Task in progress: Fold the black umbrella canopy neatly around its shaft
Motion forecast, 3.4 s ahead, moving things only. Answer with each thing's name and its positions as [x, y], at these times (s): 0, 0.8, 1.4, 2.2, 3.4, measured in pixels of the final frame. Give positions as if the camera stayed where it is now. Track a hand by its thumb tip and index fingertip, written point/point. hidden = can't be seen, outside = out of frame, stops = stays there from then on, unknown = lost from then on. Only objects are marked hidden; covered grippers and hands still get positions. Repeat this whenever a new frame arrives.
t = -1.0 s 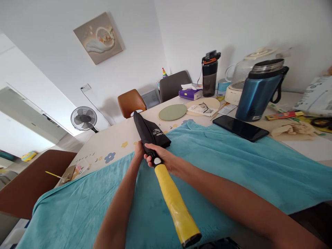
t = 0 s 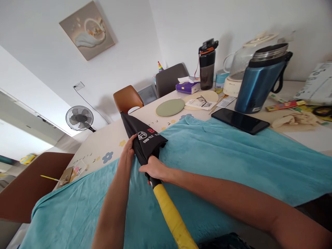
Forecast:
left hand: [138, 135]/[141, 136] [137, 136]/[138, 139] [161, 138]/[169, 137] [114, 143]/[114, 139] [116, 149]/[121, 147]
right hand: [141, 171]/[144, 168] [140, 165]/[143, 165] [140, 164]/[142, 163] [138, 161]/[142, 164] [139, 164]/[144, 163]

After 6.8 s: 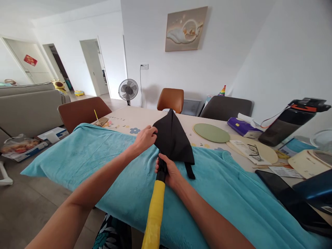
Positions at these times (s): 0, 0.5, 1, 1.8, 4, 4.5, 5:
black umbrella with yellow handle: [167, 149] [167, 147] [165, 149] [169, 144] [166, 151] [169, 148] [172, 142]
left hand: [153, 135]/[158, 133] [143, 135]/[145, 137] [143, 130]/[146, 132] [142, 143]/[149, 141] [169, 132]/[172, 139] [170, 126]/[170, 124] [198, 154]/[205, 158]
right hand: [159, 154]/[160, 159] [162, 152]/[161, 157] [158, 154]/[160, 158] [166, 148]/[168, 155] [157, 155]/[158, 158] [159, 153]/[162, 158] unknown

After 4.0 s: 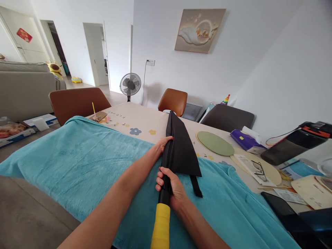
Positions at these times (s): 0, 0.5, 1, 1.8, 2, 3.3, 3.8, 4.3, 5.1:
black umbrella with yellow handle: [170, 160] [174, 158] [176, 150] [175, 157] [177, 156] [180, 158] [181, 155] [177, 158] [166, 161]
left hand: [173, 138]/[175, 146] [176, 133]/[176, 130] [205, 168]/[210, 173] [147, 136]/[150, 135] [145, 137]/[148, 137] unknown

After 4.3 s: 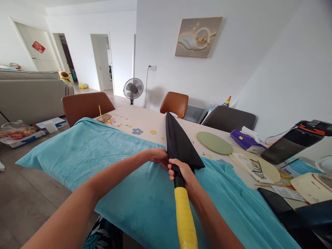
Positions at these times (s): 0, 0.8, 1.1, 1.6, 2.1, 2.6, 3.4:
black umbrella with yellow handle: [175, 154] [165, 157] [170, 155] [172, 158] [175, 160] [179, 163] [172, 155]
left hand: [169, 155]/[171, 159] [170, 145]/[170, 148] [167, 142]/[165, 149] [164, 143]/[163, 148] [190, 147]/[193, 147] [204, 160]/[208, 165] [146, 132]/[148, 132]
right hand: [169, 160]/[170, 164] [157, 162]/[157, 165] [160, 162]/[162, 167] [161, 162]/[162, 167] [162, 163]/[165, 167] [164, 165]/[166, 167] [167, 160]/[168, 164]

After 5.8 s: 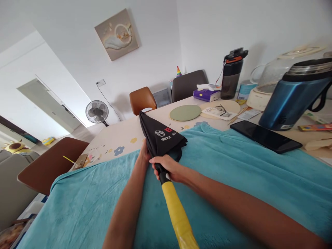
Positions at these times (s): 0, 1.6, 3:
left hand: [150, 137]/[157, 138] [148, 135]/[149, 138] [125, 144]/[127, 141]

